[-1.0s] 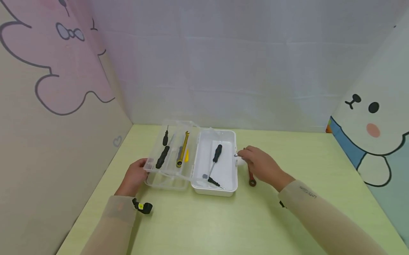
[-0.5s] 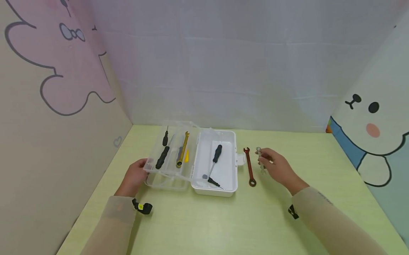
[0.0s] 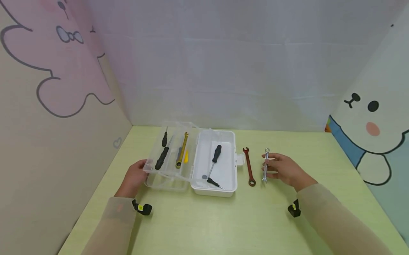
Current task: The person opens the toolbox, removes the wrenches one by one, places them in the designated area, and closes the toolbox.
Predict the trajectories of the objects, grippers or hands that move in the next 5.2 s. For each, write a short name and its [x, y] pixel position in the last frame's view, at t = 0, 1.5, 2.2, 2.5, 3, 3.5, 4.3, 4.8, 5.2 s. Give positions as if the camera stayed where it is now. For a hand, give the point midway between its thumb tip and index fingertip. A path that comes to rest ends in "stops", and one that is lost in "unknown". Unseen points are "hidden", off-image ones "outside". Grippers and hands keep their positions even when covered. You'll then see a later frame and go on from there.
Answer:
right hand: [263, 158] [259, 161] [258, 161] [258, 155] [241, 144] [212, 132] [183, 135] [176, 143] [175, 153]

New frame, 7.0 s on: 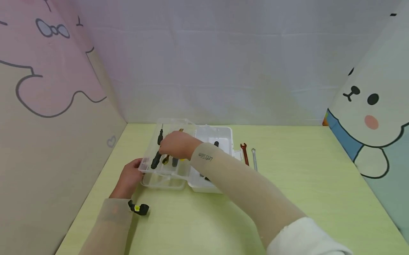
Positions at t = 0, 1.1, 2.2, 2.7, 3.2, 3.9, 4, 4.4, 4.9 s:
gold wrench: [172, 147] [180, 150] [242, 163] [260, 164] [286, 165] [277, 167] [275, 167] [272, 166] [268, 165]
right hand: [169, 153] [182, 153] [245, 168] [263, 168] [283, 158] [274, 158] [272, 158] [270, 158] [268, 157]

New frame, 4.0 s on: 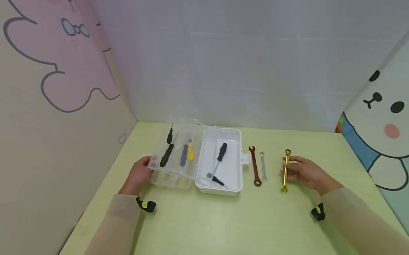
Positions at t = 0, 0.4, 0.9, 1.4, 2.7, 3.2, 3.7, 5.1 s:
gold wrench: [286, 171] [282, 170] [278, 169] [277, 169] stops
right hand: [282, 162] [279, 163] [277, 161] [275, 161] [277, 163] [266, 164] [245, 170] [237, 177]

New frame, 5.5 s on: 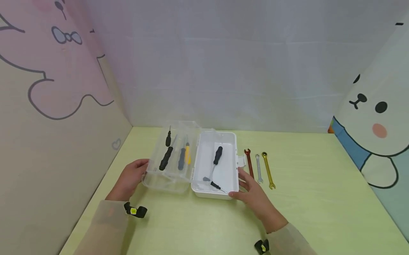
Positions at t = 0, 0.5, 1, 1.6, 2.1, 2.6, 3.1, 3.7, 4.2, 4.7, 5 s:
white toolbox with clear lid: [193, 162] [192, 162] [193, 161] [193, 161] [195, 160] [198, 159] [202, 159] [208, 159] [212, 159] stops
left hand: [150, 161] [146, 157] [148, 156] [151, 156] [155, 148] [158, 147] [167, 146] [181, 144] [199, 145] [221, 155] [225, 160]

